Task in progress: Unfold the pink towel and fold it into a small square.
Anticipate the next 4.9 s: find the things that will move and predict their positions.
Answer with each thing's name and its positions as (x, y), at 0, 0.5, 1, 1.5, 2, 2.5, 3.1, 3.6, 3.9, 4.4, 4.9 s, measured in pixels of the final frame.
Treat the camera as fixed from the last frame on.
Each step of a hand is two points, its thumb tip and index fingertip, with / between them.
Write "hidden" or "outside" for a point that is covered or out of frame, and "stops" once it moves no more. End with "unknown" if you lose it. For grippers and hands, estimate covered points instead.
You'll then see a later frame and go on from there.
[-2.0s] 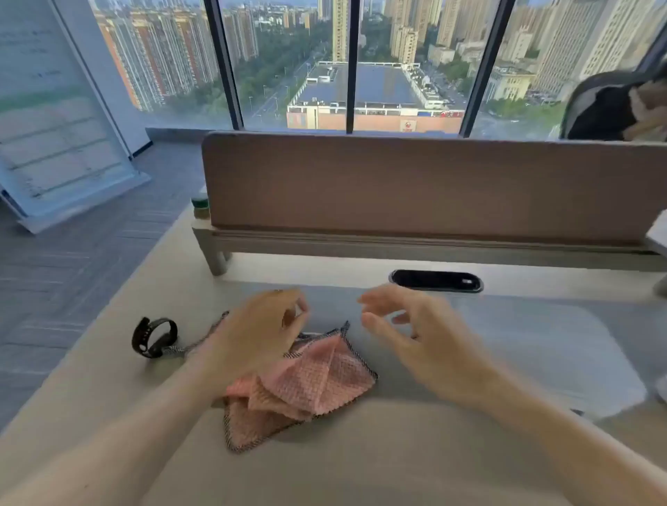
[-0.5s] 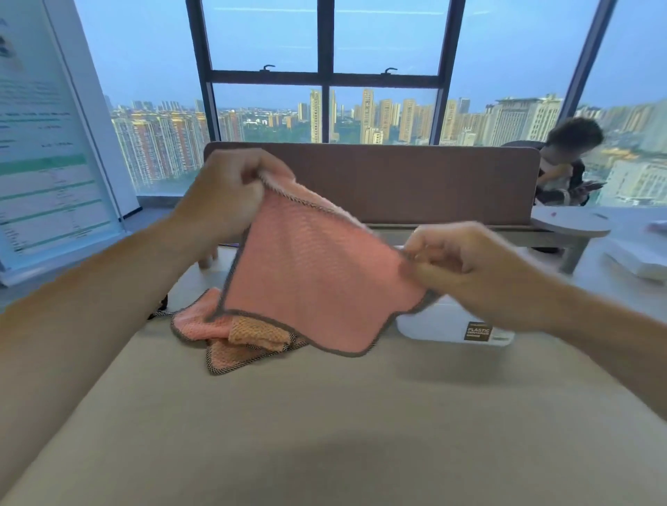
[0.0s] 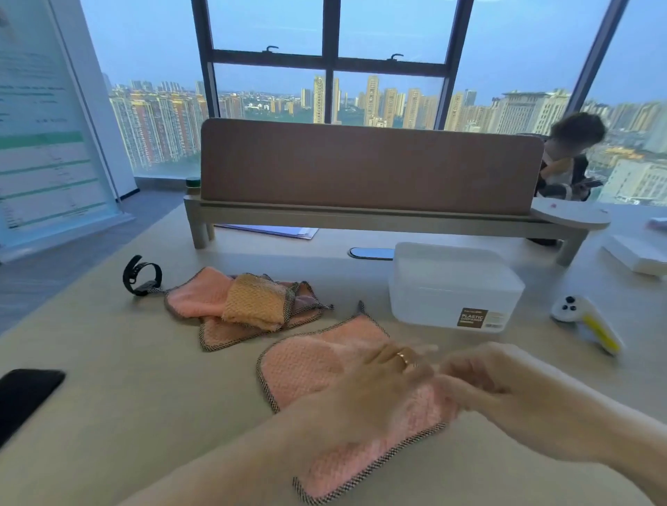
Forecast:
pink towel: (333, 402) (335, 419) (333, 412) (327, 419) (334, 394) (335, 363) (334, 359) (331, 359) (325, 361) (326, 352) (370, 356)
left hand: (397, 399)/(434, 365) (319, 404)/(326, 343) (288, 357)/(288, 320) (255, 462)/(266, 456) (261, 400)/(263, 409) (280, 343)/(273, 346) (278, 337)/(271, 341) (323, 354)/(322, 318) (297, 349)/(290, 328) (308, 314)/(298, 314) (388, 326)/(382, 328)
right hand: (434, 380)/(450, 414) (362, 402)/(374, 350) (389, 364)/(401, 321) (413, 481)/(404, 470) (415, 421)/(408, 416) (388, 348)/(389, 343) (393, 340)/(393, 343) (339, 361)/(349, 324) (355, 362)/(375, 318) (324, 375)/(335, 333) (371, 322)/(372, 355)

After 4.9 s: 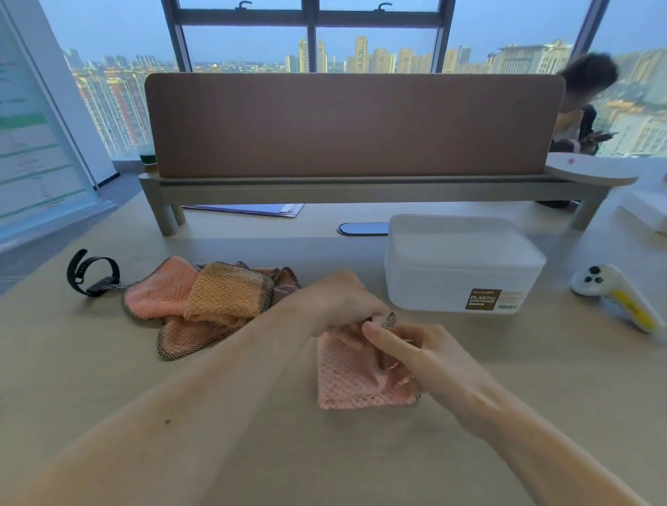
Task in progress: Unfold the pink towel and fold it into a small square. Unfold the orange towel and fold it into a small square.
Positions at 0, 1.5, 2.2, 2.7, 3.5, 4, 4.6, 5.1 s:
pink towel: (360, 370) (351, 369) (367, 387) stops
orange towel: (226, 292) (229, 284) (277, 250) (305, 271) (292, 304) (314, 317) (321, 325) (328, 332)
left hand: (383, 318)/(377, 320) (261, 307)/(270, 272) (251, 217)/(264, 230) (294, 288)/(293, 257) (302, 208)/(300, 189) (309, 278)/(321, 256) (334, 258)/(339, 237) (320, 282)/(325, 275)
right hand: (360, 322)/(365, 358) (371, 371)/(377, 313) (288, 316)/(324, 224) (299, 201)/(305, 215) (284, 286)/(315, 228) (298, 278)/(315, 217) (296, 286)/(317, 218) (319, 283)/(335, 230)

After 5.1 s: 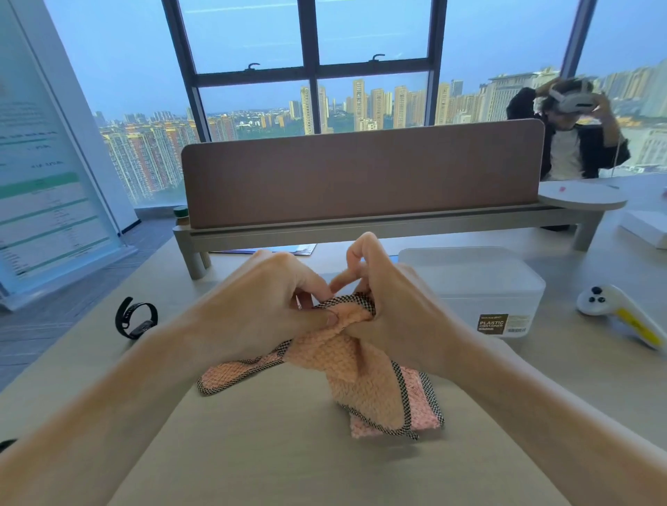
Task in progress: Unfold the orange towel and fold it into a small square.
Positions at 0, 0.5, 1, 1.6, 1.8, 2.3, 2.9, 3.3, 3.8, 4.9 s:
orange towel: (352, 360) (350, 372) (305, 354) (303, 336) (318, 337) (331, 351) (324, 340) (362, 346) (375, 349) (385, 384)
left hand: (344, 317)/(348, 311) (354, 329)/(369, 324) (307, 290)/(316, 277) (243, 298)/(241, 281) (238, 311)/(238, 291) (246, 330)/(258, 316) (255, 289)/(262, 300) (361, 295)/(351, 298) (369, 326)/(384, 316) (361, 363)/(341, 353)
right hand: (342, 318)/(354, 274) (354, 320)/(368, 289) (329, 363)/(325, 345) (397, 341)/(394, 330) (412, 317)/(412, 308) (408, 317)/(417, 274) (400, 303)/(390, 316) (362, 295)/(361, 307) (373, 308)/(370, 307) (405, 349)/(407, 327)

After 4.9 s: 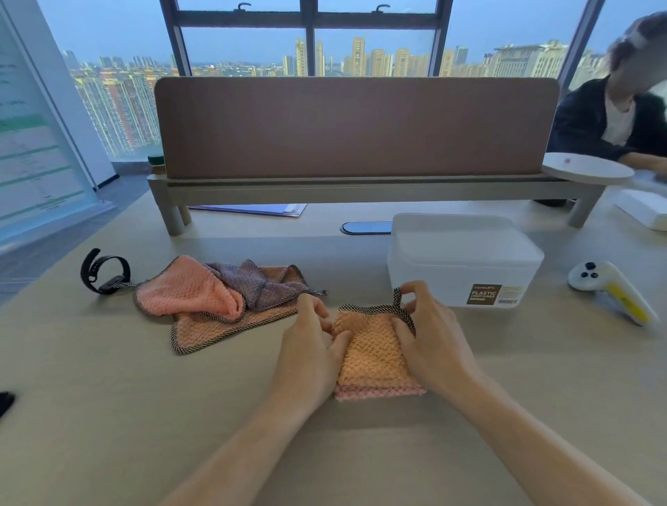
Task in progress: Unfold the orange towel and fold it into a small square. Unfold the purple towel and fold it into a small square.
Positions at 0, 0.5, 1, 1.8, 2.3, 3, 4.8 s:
orange towel: (373, 349) (369, 357) (365, 332) (376, 343) stops
purple towel: (261, 285) (261, 285) (267, 282) (282, 245) (324, 352) (220, 336) (200, 495)
left hand: (347, 327)/(327, 316) (374, 355)/(367, 310) (266, 280)/(251, 264) (246, 189)/(250, 205) (270, 282)/(265, 270) (109, 234)/(109, 257) outside
right hand: (394, 315)/(398, 292) (369, 342)/(369, 311) (378, 327)/(384, 304) (313, 242)/(304, 245) (337, 272)/(333, 292) (378, 215)/(373, 222) (353, 476)/(334, 462)

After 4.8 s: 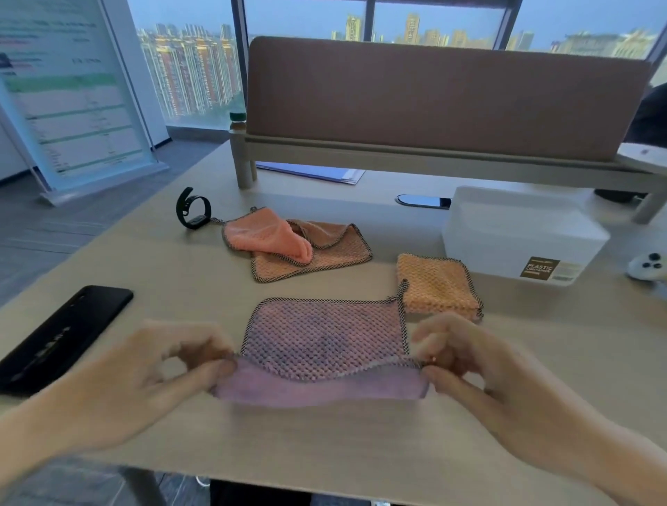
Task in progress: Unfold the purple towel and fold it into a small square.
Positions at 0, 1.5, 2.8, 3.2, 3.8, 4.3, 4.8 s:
purple towel: (325, 349) (306, 335) (351, 323) (338, 329) (344, 325) (355, 323) (451, 233)
left hand: (232, 369)/(238, 380) (268, 303)/(250, 306) (366, 287)/(363, 285) (334, 290)/(340, 269) (345, 306)/(334, 296) (366, 287)/(346, 274) (453, 191)/(448, 181)
right hand: (427, 375)/(417, 357) (295, 354)/(312, 290) (381, 322)/(390, 318) (329, 346)/(340, 297) (343, 350)/(357, 293) (353, 346)/(366, 292) (442, 213)/(413, 234)

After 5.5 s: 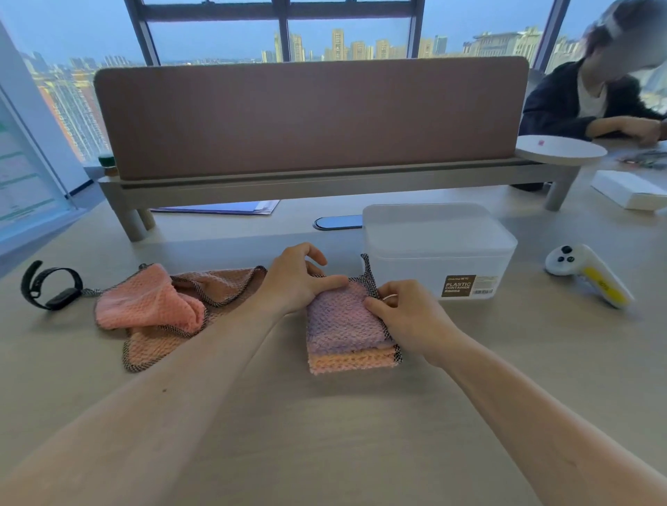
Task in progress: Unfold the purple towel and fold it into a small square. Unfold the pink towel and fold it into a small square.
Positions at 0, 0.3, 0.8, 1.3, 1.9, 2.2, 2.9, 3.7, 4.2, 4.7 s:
purple towel: (346, 318) (352, 321) (389, 341) (403, 359) stops
pink towel: (149, 300) (149, 300) (149, 300) (170, 309) (263, 334) (258, 332) (169, 362) (72, 307) (251, 421) (227, 435)
left hand: (352, 280)/(327, 265) (343, 292)/(328, 269) (407, 351)/(384, 312) (169, 308)/(159, 311) (209, 283)/(206, 259) (204, 291)/(223, 293) (151, 162)/(148, 182) unknown
right hand: (364, 298)/(367, 303) (370, 293)/(381, 275) (408, 364)/(400, 311) (287, 325)/(304, 280) (247, 284)/(234, 291) (242, 297)/(228, 290) (125, 222)/(124, 190) (326, 107)/(296, 86) (312, 303)/(304, 272) outside/(301, 496)

